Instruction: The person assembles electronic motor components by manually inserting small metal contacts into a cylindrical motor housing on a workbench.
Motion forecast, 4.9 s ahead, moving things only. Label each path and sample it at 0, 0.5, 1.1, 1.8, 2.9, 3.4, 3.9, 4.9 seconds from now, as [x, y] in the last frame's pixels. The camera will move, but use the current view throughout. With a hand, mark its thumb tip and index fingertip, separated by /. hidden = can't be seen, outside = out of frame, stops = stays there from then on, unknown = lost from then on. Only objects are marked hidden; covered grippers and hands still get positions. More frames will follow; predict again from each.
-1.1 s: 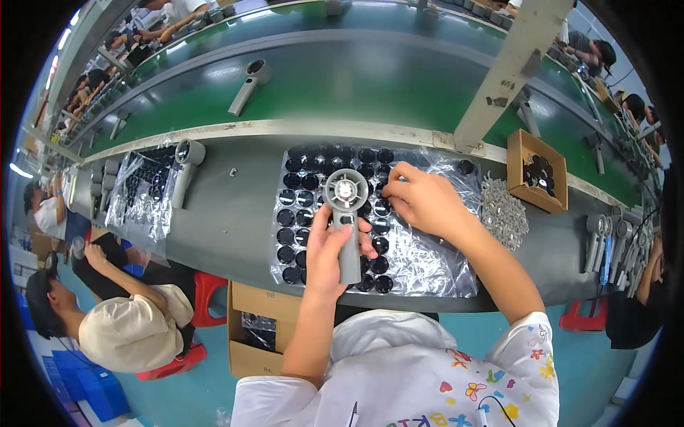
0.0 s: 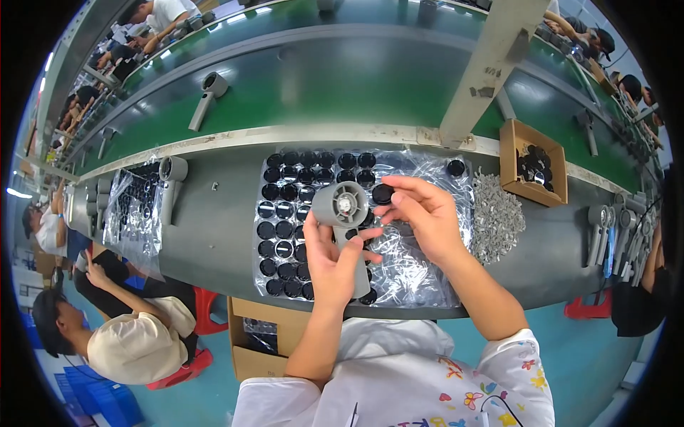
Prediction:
gray handheld fan body: [348, 227] [357, 230] [357, 229] [354, 231] [384, 230] [383, 232] [390, 234] [392, 276]
round black cap: [383, 194] [381, 197] [372, 201] [366, 207] [397, 228] [393, 233] [397, 233] hidden
left hand: [358, 236]/[326, 199] [369, 240]/[339, 197] [368, 237]/[339, 196] [366, 239]/[337, 197] [391, 240]/[361, 191] [382, 235]/[363, 194] [390, 235]/[370, 204] [374, 238]/[384, 218]
right hand: [388, 206]/[382, 182] [386, 207]/[377, 183] [381, 214]/[370, 190] [376, 223]/[364, 206] [399, 230]/[390, 184] [403, 232]/[389, 188] [403, 227]/[392, 192] [459, 309]/[466, 306]

